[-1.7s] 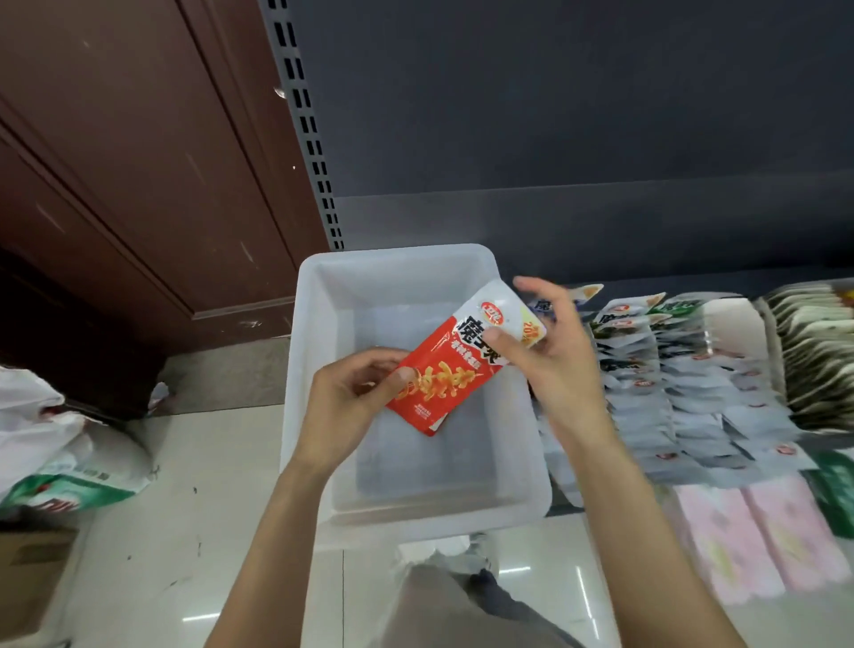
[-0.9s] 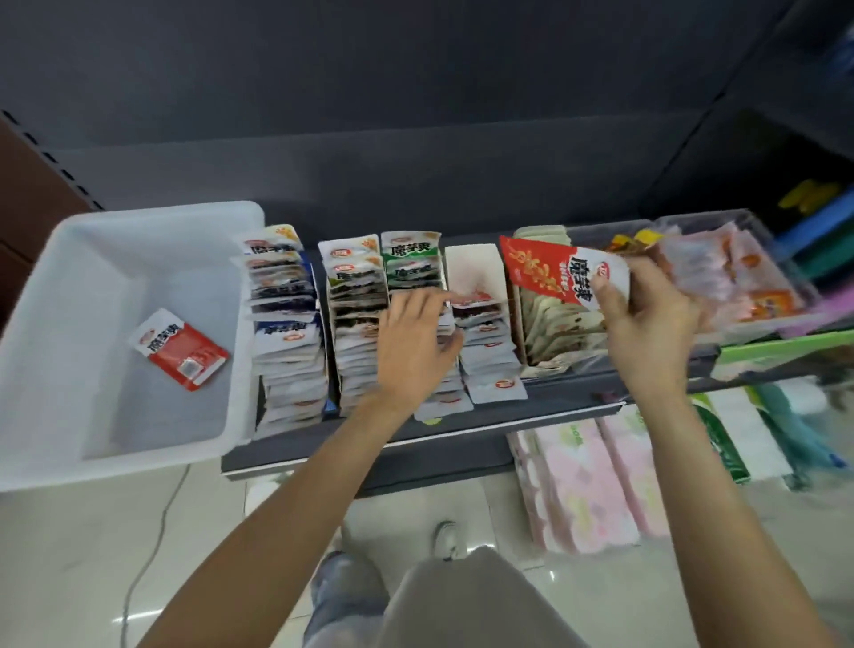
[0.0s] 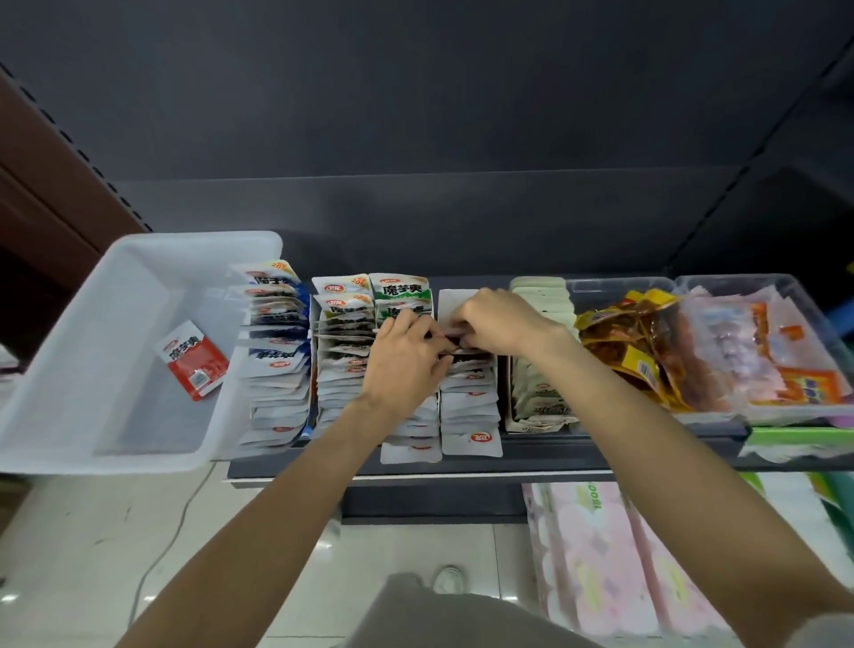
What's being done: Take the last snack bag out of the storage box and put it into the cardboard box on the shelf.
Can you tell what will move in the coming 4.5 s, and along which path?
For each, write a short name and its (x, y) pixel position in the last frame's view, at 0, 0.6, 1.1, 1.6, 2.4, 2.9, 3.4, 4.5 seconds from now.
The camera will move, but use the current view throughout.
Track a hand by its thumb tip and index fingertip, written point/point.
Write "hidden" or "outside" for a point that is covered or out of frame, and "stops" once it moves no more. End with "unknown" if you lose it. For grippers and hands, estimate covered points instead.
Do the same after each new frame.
red and white snack bag: (194, 359) (194, 359) (181, 351) (119, 277) (541, 259) (460, 326) hidden hidden
row of red snack bags: (470, 398) (470, 398) (470, 398) (470, 398) (470, 398) (470, 398) (469, 395) (470, 370)
left hand: (447, 356)/(447, 348) (140, 397)/(143, 381) (135, 360)/(134, 345) (81, 313)/(75, 304) (427, 336)/(435, 317) (430, 347)/(430, 327) (441, 391)/(438, 368) (451, 316)/(453, 289)
right hand: (466, 327)/(448, 323) (160, 364)/(135, 368) (186, 359)/(193, 341) (98, 260)/(109, 230) (575, 250)/(570, 242) (462, 318)/(448, 308) (464, 366)/(462, 307) (484, 307)/(476, 276)

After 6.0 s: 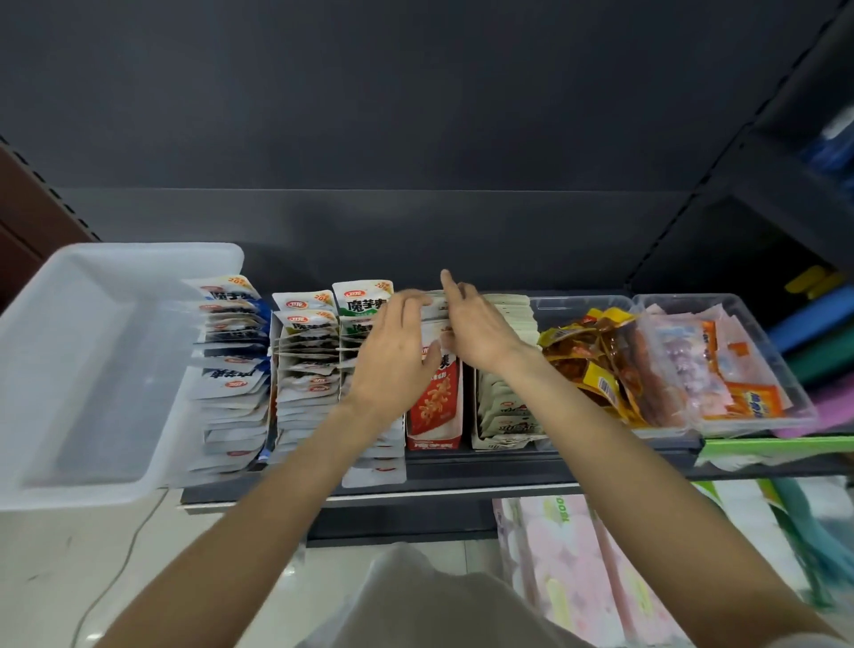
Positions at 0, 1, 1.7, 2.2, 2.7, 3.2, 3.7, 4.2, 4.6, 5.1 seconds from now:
row of red snack bags: (436, 381) (434, 374) (440, 372) (428, 375) (423, 363) (434, 369) (436, 367) (448, 371) (453, 365) (447, 385)
left hand: (432, 342)/(426, 301) (416, 366)/(407, 329) (439, 367)/(417, 321) (402, 376)/(393, 346) (401, 370)/(395, 339) (420, 353)/(411, 339) (426, 367)/(418, 322) (432, 373)/(436, 314) (457, 375)/(447, 318) (330, 354)/(320, 326)
right hand: (447, 333)/(444, 266) (429, 310)/(438, 317) (453, 292)/(435, 268) (447, 359)/(442, 311) (430, 377)/(436, 329) (456, 339)/(451, 321) (451, 298)/(440, 281) (469, 299)/(439, 297) (474, 297)/(440, 297) (370, 349)/(360, 263)

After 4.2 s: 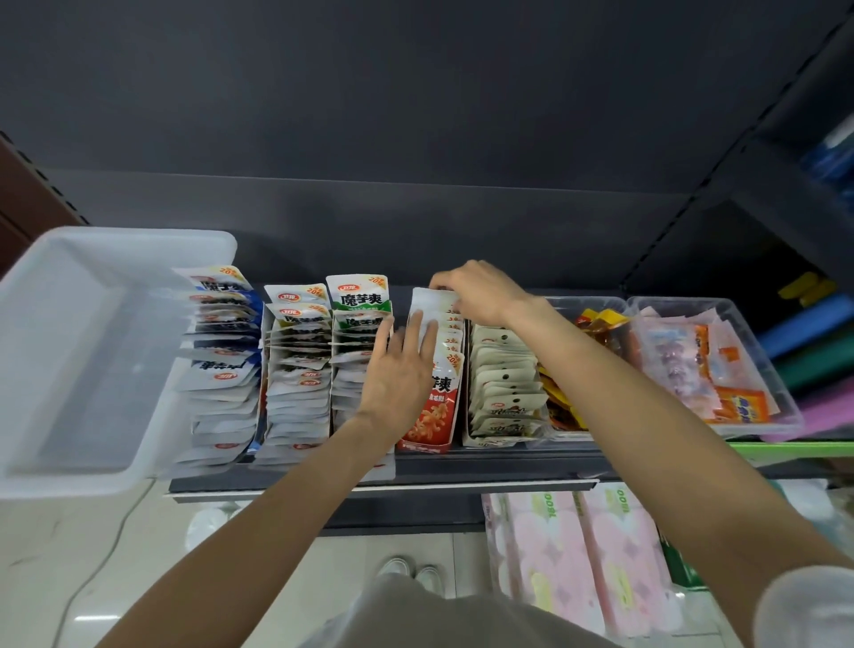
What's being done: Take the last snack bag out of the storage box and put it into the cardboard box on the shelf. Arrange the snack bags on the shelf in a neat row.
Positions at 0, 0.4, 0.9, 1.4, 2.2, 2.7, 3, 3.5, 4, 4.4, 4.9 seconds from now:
row of red snack bags: (440, 369) (446, 362) (421, 382) stops
row of green snack bags: (359, 350) (359, 350) (359, 350) (348, 408) (319, 379) (315, 382) (310, 377) (317, 382) (318, 386) (325, 385) (316, 378)
left hand: (425, 370)/(430, 311) (449, 372)/(441, 315) (322, 349)/(312, 321) (345, 362)/(350, 334) (343, 329)/(348, 328) (341, 327)/(346, 326) (345, 311)/(349, 302) (352, 393)/(359, 359) (346, 326)/(349, 311) (348, 405)/(359, 375) (342, 367)/(341, 356)
right hand: (464, 297)/(434, 293) (469, 295)/(434, 294) (363, 344)/(355, 257) (384, 293)/(351, 290) (364, 323)/(352, 274) (371, 294)/(363, 296) (368, 294)/(355, 281) (369, 314)/(350, 275) (363, 348)/(353, 282) (368, 341)/(345, 283) (365, 321)/(361, 278)

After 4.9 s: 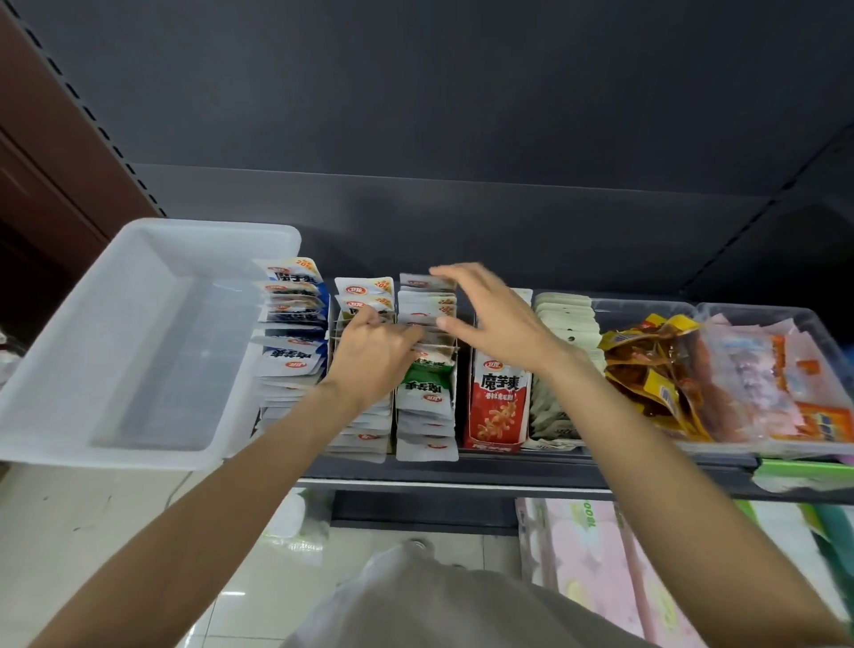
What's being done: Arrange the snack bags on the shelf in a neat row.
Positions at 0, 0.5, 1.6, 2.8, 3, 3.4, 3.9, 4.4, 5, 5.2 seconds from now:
row of green snack bags: (428, 367) (429, 362) (430, 352) (425, 344) (427, 342) (429, 343) (432, 356) stops
left hand: (404, 361)/(405, 350) (410, 356)/(411, 347) (416, 357)/(423, 340) (396, 366)/(381, 334) (423, 386)/(401, 338) (432, 384)/(402, 334) (424, 396)/(405, 341) (436, 395)/(409, 336) (443, 396)/(396, 335) (443, 400)/(403, 339)
right hand: (436, 316)/(432, 274) (427, 420)/(424, 383) (451, 372)/(448, 357) (441, 373)/(471, 324) (441, 373)/(463, 331) (442, 379)/(458, 330) (456, 365)/(447, 333) (429, 360)/(421, 326) (416, 343)/(417, 332) (462, 346)/(428, 327)

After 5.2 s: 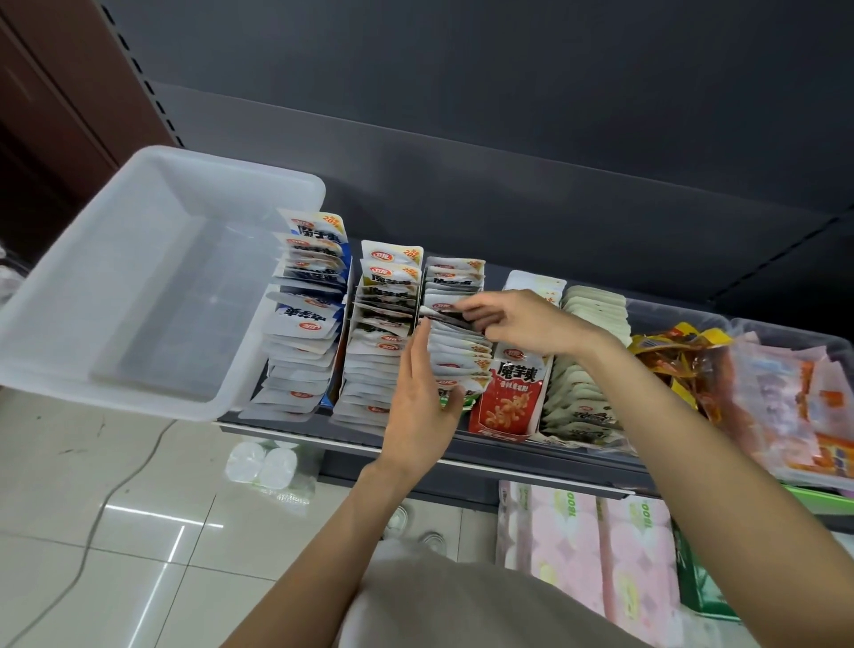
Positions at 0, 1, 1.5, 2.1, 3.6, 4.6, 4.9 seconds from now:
left hand: (459, 383)/(426, 315) (474, 378)/(422, 304) (485, 345)/(431, 282) (482, 347)/(456, 317) (459, 311)/(424, 270) (462, 297)/(440, 276) (436, 326)/(421, 280)
right hand: (485, 331)/(452, 305) (459, 316)/(455, 308) (482, 293)/(478, 241) (454, 298)/(424, 255) (472, 288)/(477, 268) (519, 300)/(501, 276) (457, 409)/(499, 298)

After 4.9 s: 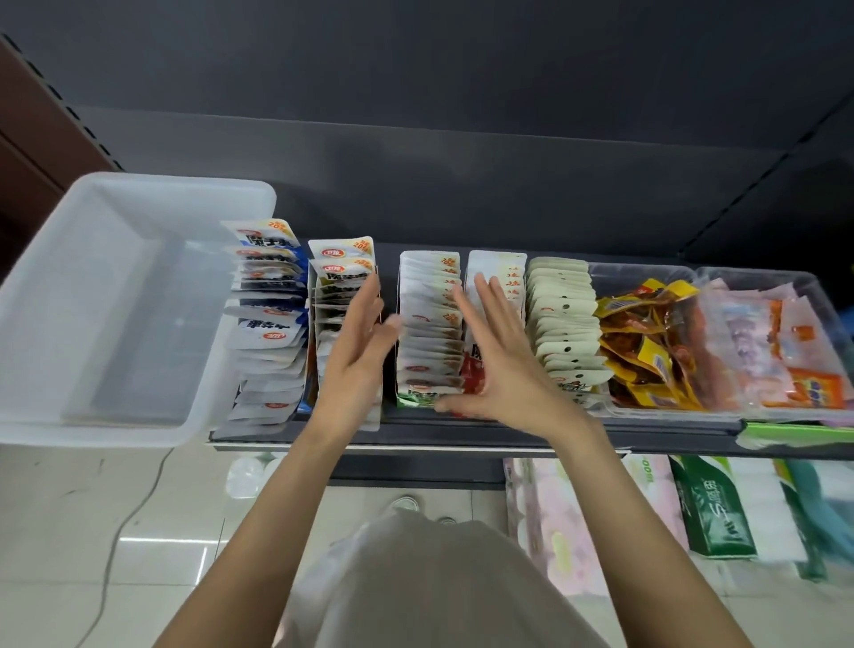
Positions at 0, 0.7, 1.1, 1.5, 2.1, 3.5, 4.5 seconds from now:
left hand: (395, 318)/(376, 273) (427, 334)/(401, 297) (416, 293)/(392, 267) (410, 272)/(393, 248) (467, 362)/(410, 288) (425, 340)/(400, 293) (410, 296)/(390, 279)
right hand: (429, 398)/(455, 281) (438, 333)/(465, 285) (430, 302)/(450, 265) (424, 279)/(444, 241) (449, 240)/(442, 238) (480, 358)/(471, 329) (483, 326)/(483, 295)

